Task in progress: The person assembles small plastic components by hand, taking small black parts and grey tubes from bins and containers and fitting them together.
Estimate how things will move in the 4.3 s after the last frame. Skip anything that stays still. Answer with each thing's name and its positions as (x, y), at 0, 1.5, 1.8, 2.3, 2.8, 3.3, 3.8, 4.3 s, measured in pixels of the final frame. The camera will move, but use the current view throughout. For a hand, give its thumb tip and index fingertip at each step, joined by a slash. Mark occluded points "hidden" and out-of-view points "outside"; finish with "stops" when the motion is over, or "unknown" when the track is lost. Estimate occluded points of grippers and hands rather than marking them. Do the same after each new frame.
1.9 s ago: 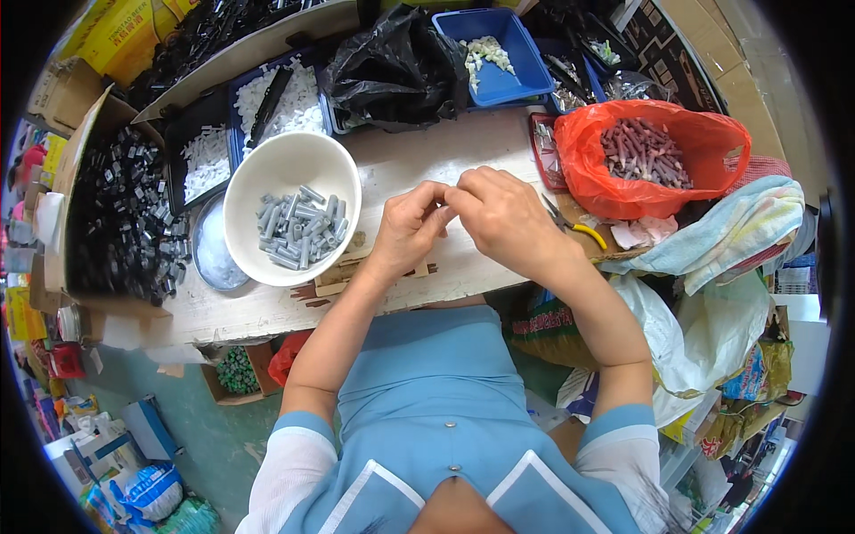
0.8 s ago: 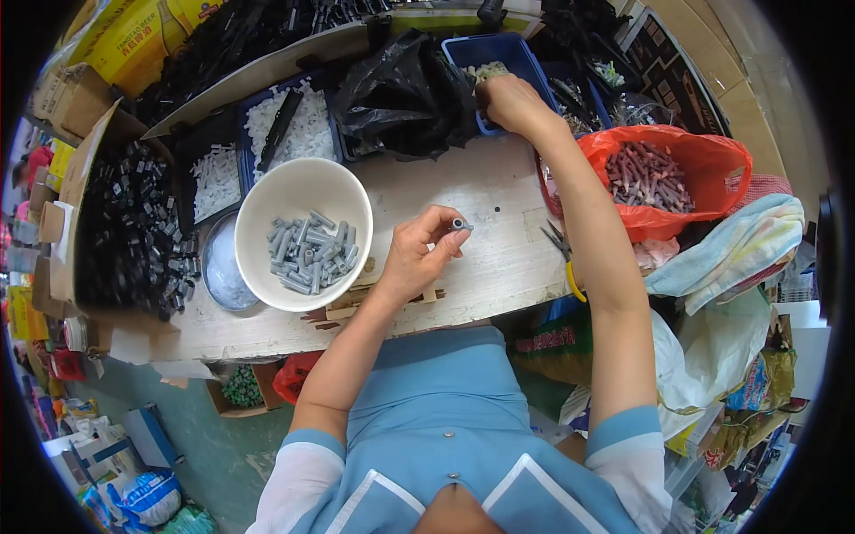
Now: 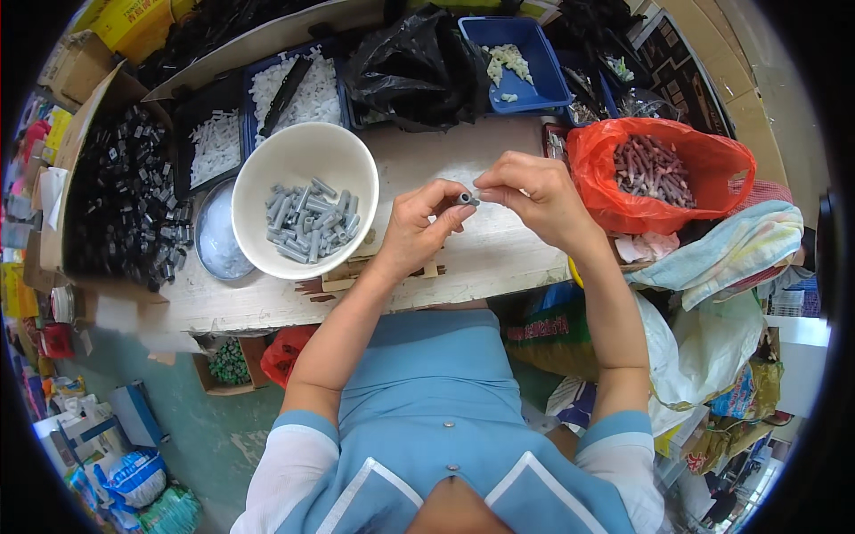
grey plastic tube: hidden hidden hidden hidden (328, 189) (476, 211) (474, 218) (475, 203)
small black plastic part: (503, 189) (503, 189) (503, 189) (503, 189) (500, 193) (497, 197) (482, 215) hidden
left hand: (471, 210)/(468, 198) (469, 220)/(471, 214) (472, 218)/(470, 208) (328, 212)/(326, 195) (317, 199)/(317, 186) (471, 213)/(476, 197) (484, 226)/(484, 214) (481, 215)/(472, 208)
right hand: (489, 192)/(482, 181) (471, 200)/(479, 204) (473, 196)/(484, 204) (681, 154)/(681, 152) (509, 184)/(507, 179) (505, 200)/(505, 198) (492, 217)/(495, 211) (504, 210)/(495, 197)

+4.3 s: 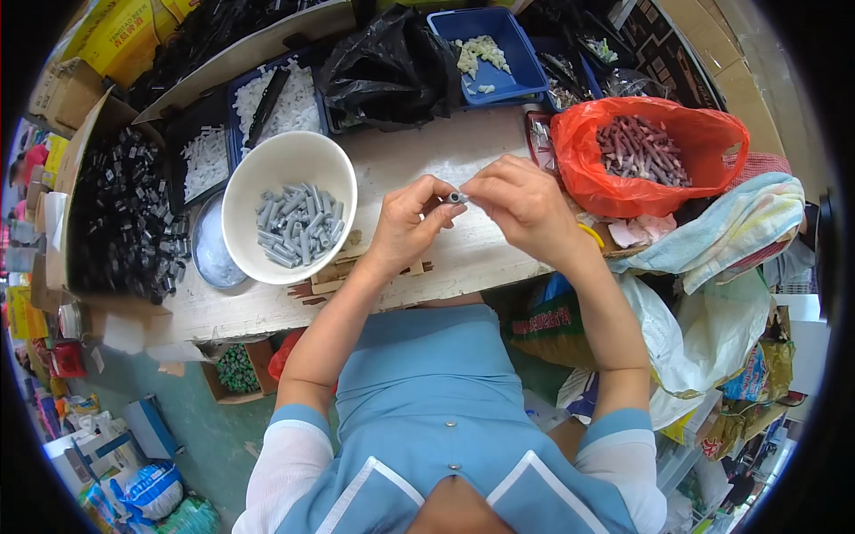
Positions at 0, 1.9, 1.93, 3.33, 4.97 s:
grey plastic tube: (456, 198) (444, 196) (444, 196) (470, 229) hidden
left hand: (463, 209)/(454, 202) (454, 206)/(447, 196) (454, 206)/(447, 196) (463, 247)/(455, 228) (446, 224)/(444, 211)
right hand: (483, 202)/(473, 190) (466, 189)/(461, 183) (467, 189)/(460, 183) (498, 218)/(499, 213) (400, 64)/(400, 65)

